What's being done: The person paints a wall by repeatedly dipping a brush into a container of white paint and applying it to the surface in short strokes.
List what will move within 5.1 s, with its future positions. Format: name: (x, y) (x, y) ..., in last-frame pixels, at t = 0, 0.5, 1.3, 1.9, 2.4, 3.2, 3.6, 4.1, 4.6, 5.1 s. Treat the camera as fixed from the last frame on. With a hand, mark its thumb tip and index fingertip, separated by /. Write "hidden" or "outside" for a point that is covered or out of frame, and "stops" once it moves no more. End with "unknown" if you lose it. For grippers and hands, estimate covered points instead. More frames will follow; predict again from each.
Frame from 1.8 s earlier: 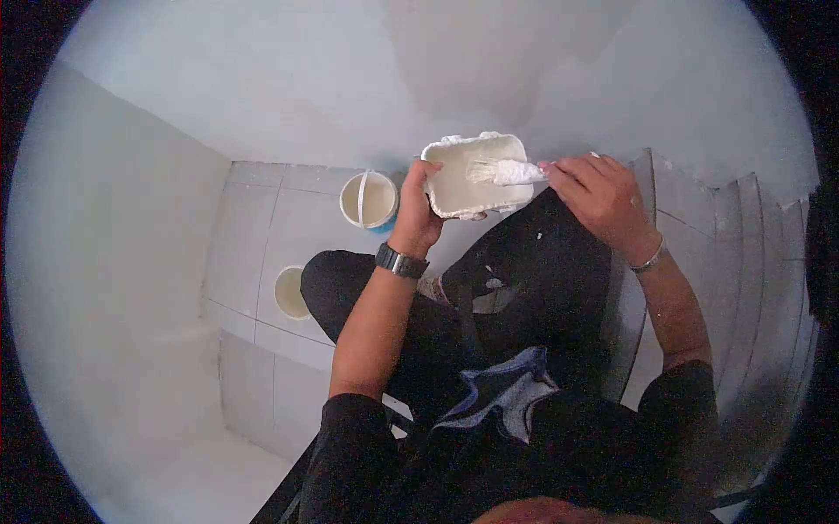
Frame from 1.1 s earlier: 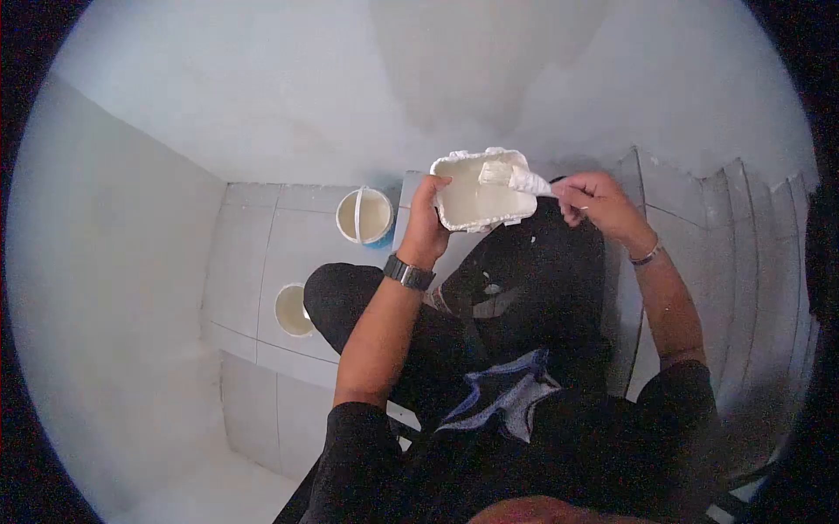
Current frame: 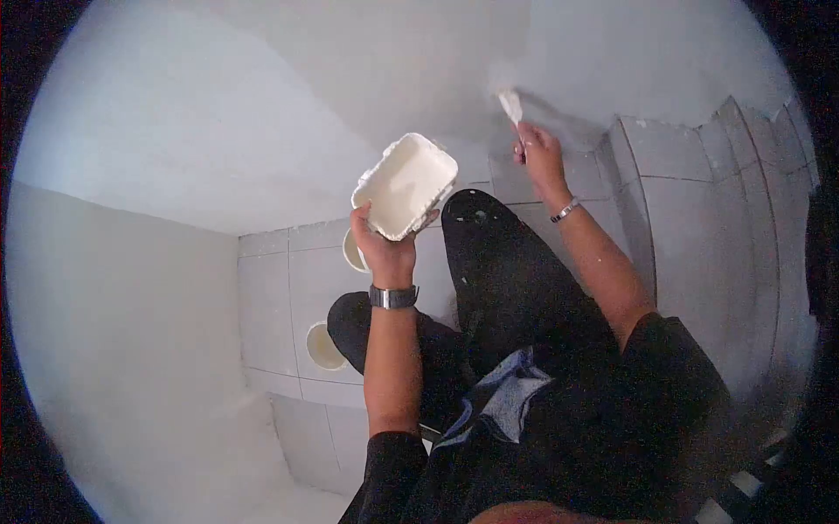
paint-covered paintbrush: (515, 114) (517, 165) (516, 164) (527, 162) (548, 78) (541, 92) (527, 145) (439, 164) (441, 165) (465, 175)
left hand: (367, 203)/(386, 174) (368, 202)/(386, 172) (373, 204)/(392, 173) (369, 200)/(381, 175) (373, 199)/(387, 173) (370, 199)/(387, 173) (367, 198)/(386, 174) (373, 187)/(396, 177) (377, 184)/(398, 176) (380, 188)/(401, 178)
right hand: (523, 125)/(512, 131) (520, 170)/(515, 179) (516, 170)/(512, 180) (528, 166)/(522, 172) (557, 90)/(544, 94) (545, 109)/(536, 117) (536, 165)/(532, 173) (477, 163)/(460, 152) (480, 163)/(461, 154) (490, 169)/(489, 184)

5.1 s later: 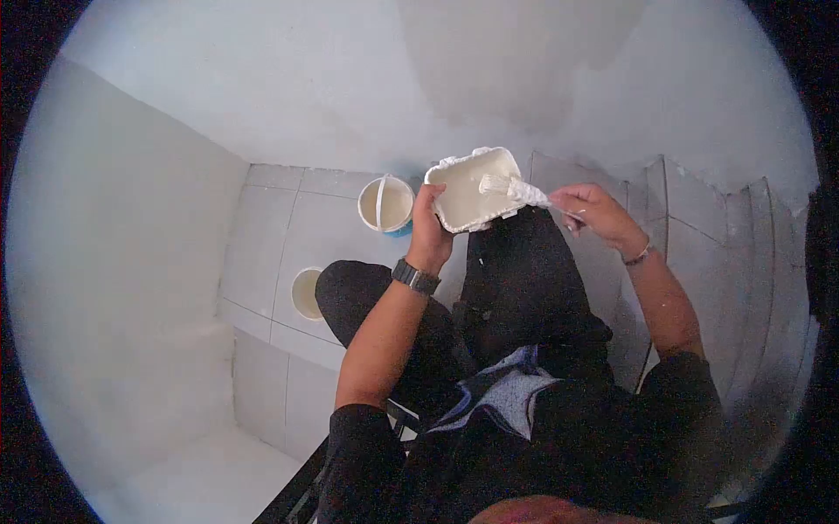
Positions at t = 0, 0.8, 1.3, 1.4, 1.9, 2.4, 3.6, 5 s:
paint-covered paintbrush: (528, 194) (593, 122) (580, 131) (576, 149) (632, 80) (601, 110) (609, 123) (630, 82)
right hand: (555, 197)/(548, 209) (598, 135)/(584, 138) (582, 144)/(573, 145) (577, 158)/(567, 162) (636, 101)/(619, 101) (605, 120)/(593, 126) (607, 139)/(597, 144) (628, 103)/(613, 105)

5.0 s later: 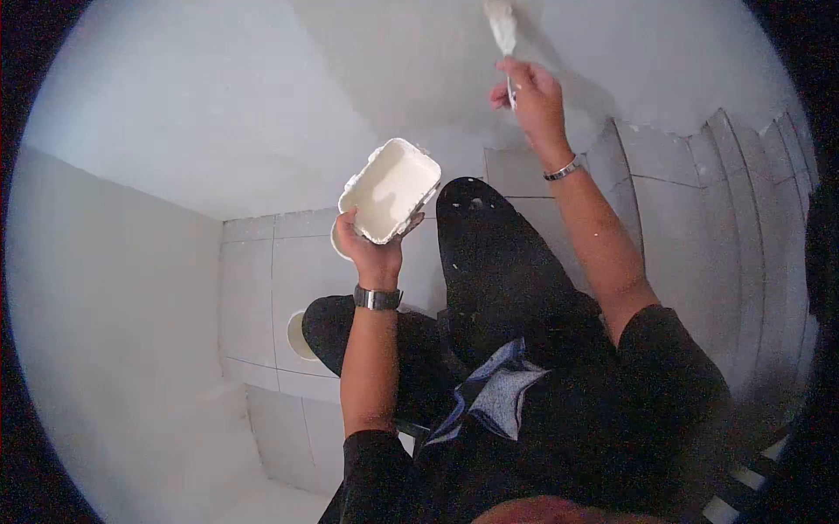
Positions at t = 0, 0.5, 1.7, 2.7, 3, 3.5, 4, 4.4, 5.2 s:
white rectangular paint container: (389, 190) (390, 189) (384, 194) (409, 194) (409, 191) (416, 185) (414, 188) (331, 188) (351, 162)
paint-covered paintbrush: (506, 42) (512, 85) (553, 194) (451, 173) (435, 173) (445, 161) (480, 181) (493, 182) (508, 150)
left hand: (352, 209)/(374, 179) (354, 210)/(374, 180) (357, 214)/(364, 186) (361, 199)/(384, 178) (362, 193)/(388, 173) (372, 186)/(395, 172) (377, 191)/(405, 174) (288, 210)/(315, 176) (304, 183)/(330, 154)
right hand: (508, 63)/(499, 72) (517, 94)/(507, 105) (549, 205)/(543, 206) (506, 161)/(480, 150) (498, 156)/(460, 150) (494, 153)/(471, 143) (513, 185)/(502, 202) (500, 200)/(488, 204) (512, 160)/(508, 166)

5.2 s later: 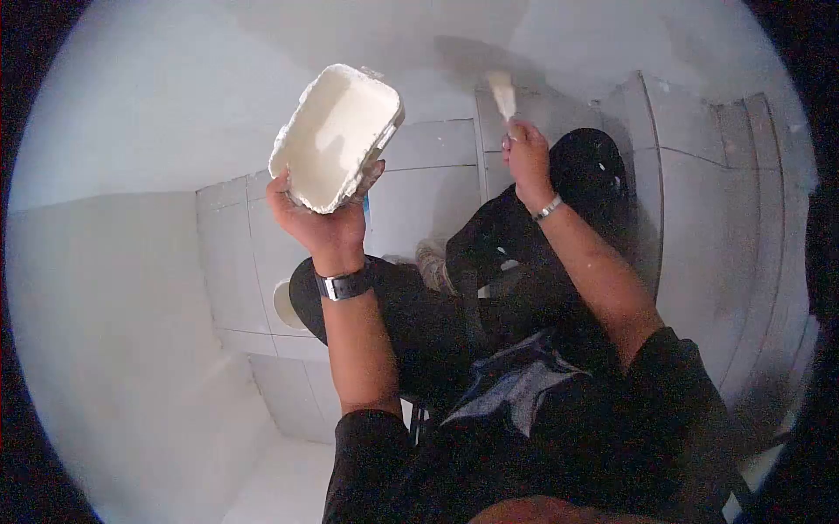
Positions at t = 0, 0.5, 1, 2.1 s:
paint-covered paintbrush: (507, 107) (495, 92) (493, 108) (494, 112)
right hand: (513, 119)/(507, 124) (509, 121)/(503, 123) (489, 120)/(488, 129) (494, 120)/(491, 127)

